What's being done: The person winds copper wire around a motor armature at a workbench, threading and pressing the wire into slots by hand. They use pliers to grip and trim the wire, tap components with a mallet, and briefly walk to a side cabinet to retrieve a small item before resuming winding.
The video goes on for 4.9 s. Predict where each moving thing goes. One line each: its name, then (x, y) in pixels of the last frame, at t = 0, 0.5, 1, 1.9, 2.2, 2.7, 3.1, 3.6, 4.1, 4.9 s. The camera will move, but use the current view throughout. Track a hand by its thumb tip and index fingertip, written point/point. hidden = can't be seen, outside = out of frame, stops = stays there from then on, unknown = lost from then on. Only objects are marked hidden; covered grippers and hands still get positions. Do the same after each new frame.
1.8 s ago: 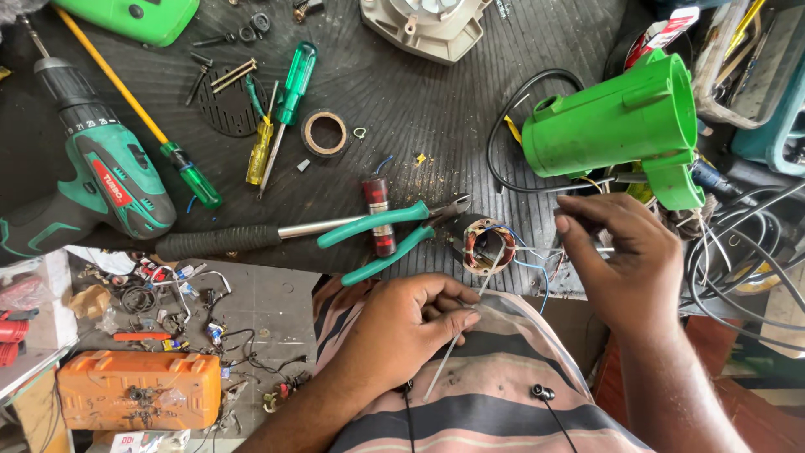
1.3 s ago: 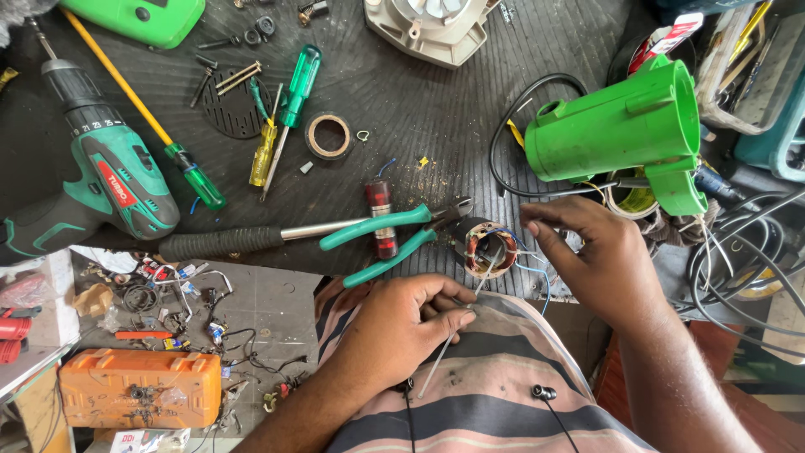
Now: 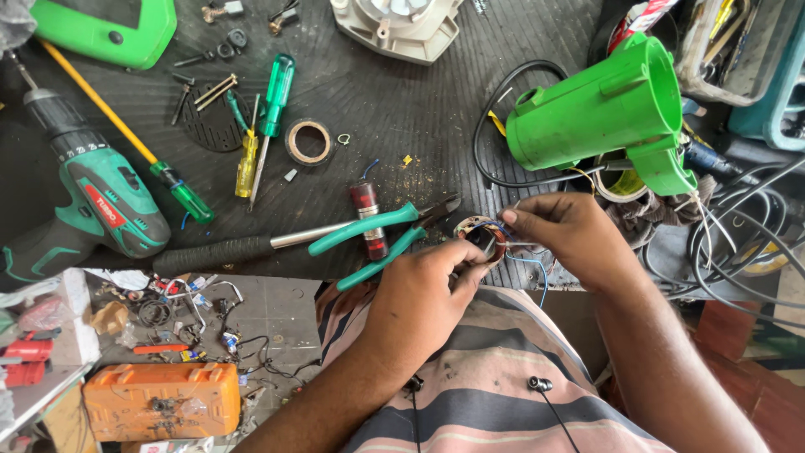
white zip tie: (493, 248) (506, 213) (512, 208) (467, 200) (471, 209) (470, 210) (473, 216) (473, 218) (476, 205) (476, 219)
left hand: (485, 273)/(480, 258) (491, 269)/(496, 248) (481, 264)/(496, 237) (470, 196)/(469, 159) (471, 188)/(473, 159) (477, 180)/(479, 159) (478, 182)/(481, 162) (477, 190)/(481, 173) (475, 190)/(472, 181) (459, 193)/(458, 183)
right hand: (511, 216)/(505, 219) (508, 226)/(505, 206) (506, 225)/(505, 203) (500, 216)/(501, 202) (499, 211)/(504, 201) (492, 203)/(497, 192) (494, 205)/(498, 193) (494, 203)/(496, 192) (483, 208)/(488, 186) (477, 214)/(480, 198)

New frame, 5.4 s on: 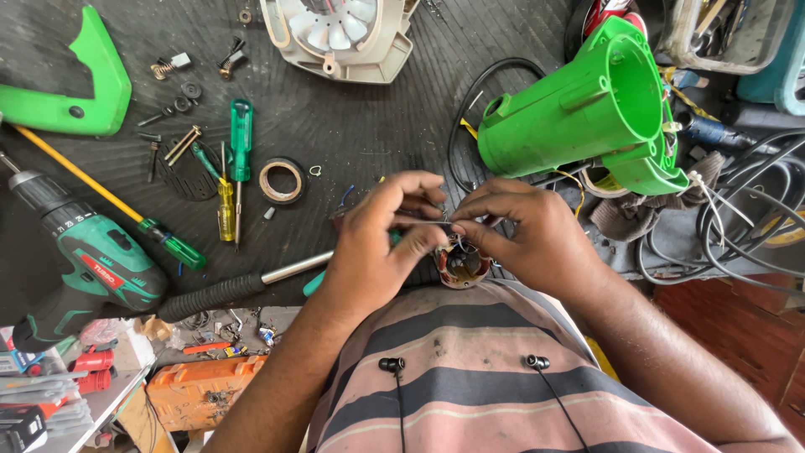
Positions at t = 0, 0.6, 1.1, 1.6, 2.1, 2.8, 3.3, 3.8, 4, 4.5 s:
white zip tie: (428, 223) (444, 225) (418, 231) (424, 270) (430, 272) (430, 275) (410, 293) (427, 302) (409, 276) (397, 241)
white zip tie: (613, 229) (613, 229) (613, 229) (613, 229) (613, 229) (613, 229) (613, 229) (613, 229) (596, 224) (561, 216)
left hand: (444, 224)/(434, 196) (426, 210)/(421, 191) (460, 245)/(459, 212) (459, 247)/(455, 232) (463, 259)/(456, 243) (457, 248)/(463, 227) (450, 249)/(456, 236) (445, 255)/(446, 250) (434, 236)/(437, 232) (452, 247)/(454, 227)
right hand: (462, 233)/(461, 219) (470, 241)/(465, 227) (477, 243)/(469, 226) (478, 253)/(482, 230) (479, 257)/(482, 239) (477, 260)/(481, 245) (476, 257)/(478, 240) (479, 266)/(480, 252) (470, 261)/(474, 245) (473, 269)/(486, 254)

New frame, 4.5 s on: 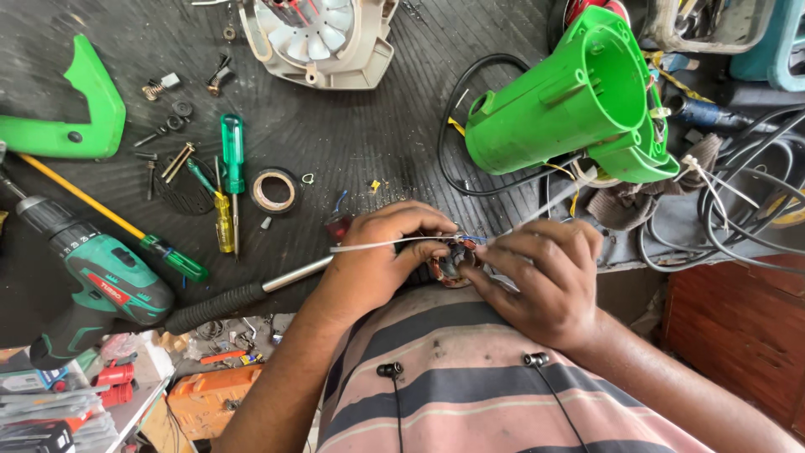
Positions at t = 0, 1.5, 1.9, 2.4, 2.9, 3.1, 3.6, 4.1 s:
copper-wound motor stator with blue leads: (455, 262) (463, 257) (462, 254) (463, 258) (464, 275) (470, 274) (534, 400) outside
teal-handled cutting pliers: (321, 286) (321, 286) (321, 286) (321, 286) (321, 286) (403, 279) (386, 396) outside
white zip tie: (392, 242) (408, 170) (307, 141) stops
white zip tie: (543, 208) hidden hidden hidden (565, 278) (550, 251) (703, 343) outside
left hand: (445, 245)/(446, 225) (399, 192)/(372, 178) (384, 242)/(366, 186) (447, 287)/(447, 229) (369, 282)/(366, 233) (380, 284)/(370, 241) (377, 346)/(397, 327) (398, 373)/(441, 383)
right hand: (468, 265)/(479, 249) (485, 243)/(492, 230) (511, 243)/(517, 219) (475, 229)/(486, 220) (427, 301)/(504, 256) (417, 277)/(495, 236) (493, 416)/(544, 345) outside/(565, 448)

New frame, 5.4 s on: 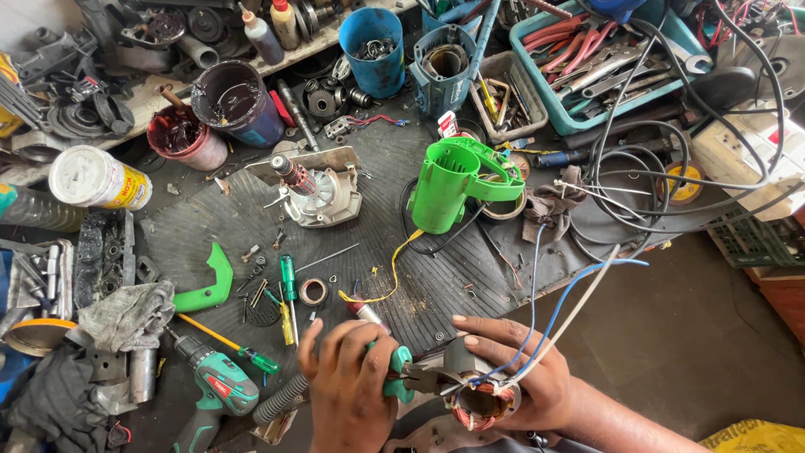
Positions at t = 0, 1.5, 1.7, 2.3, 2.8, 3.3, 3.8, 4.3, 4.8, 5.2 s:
copper-wound motor stator with blue leads: (481, 388) (468, 375) (465, 375) (460, 375) (456, 396) (459, 415) (459, 418) (462, 423) (470, 411) (480, 392)
teal-handled cutting pliers: (405, 375) (401, 351) (401, 350) (391, 350) (385, 379) (347, 297) (343, 286) stops
white zip tie: (566, 321) (479, 286) (470, 283) (456, 280) (383, 206) stops
left hand: (388, 362)/(391, 341) (375, 351)/(397, 309) (378, 351)/(397, 309) (363, 352)/(378, 318) (377, 396)/(372, 358) (368, 327)/(349, 291) (441, 405)/(446, 394) (444, 401)/(444, 407) (474, 380)/(460, 368) (487, 351)/(468, 343)
right hand: (460, 404)/(471, 336) (464, 399)/(453, 332) (462, 396)/(450, 332) (461, 402)/(444, 336) (463, 425)/(437, 358) (467, 437)/(438, 374) (467, 447)/(439, 380) (470, 452)/(445, 382) (482, 437)/(457, 367) (495, 423)/(471, 353)

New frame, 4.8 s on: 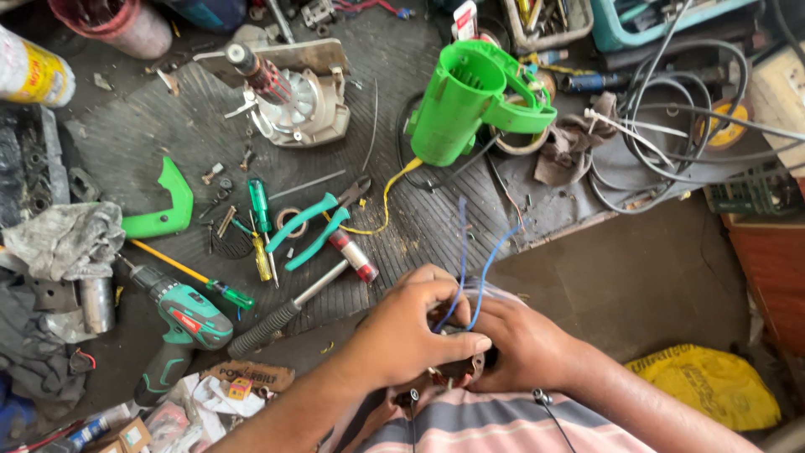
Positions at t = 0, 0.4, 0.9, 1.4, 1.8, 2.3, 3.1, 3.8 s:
copper-wound motor stator with blue leads: (460, 362) (473, 345) (513, 308) (530, 284) (523, 296) (483, 323) (395, 360) (421, 328)
left hand: (470, 336)/(454, 320) (488, 308)/(466, 296) (522, 273)/(515, 237) (495, 271)/(498, 257) (498, 280)/(498, 265) (454, 299)/(454, 294) (374, 345)/(386, 312) (402, 310)/(405, 292)
right hand: (468, 383)/(448, 316) (483, 371)/(465, 301) (517, 336)/(502, 287) (545, 314)/(512, 265) (543, 322)/(505, 274) (497, 357)/(472, 291) (410, 384)/(406, 316) (409, 345)/(419, 285)

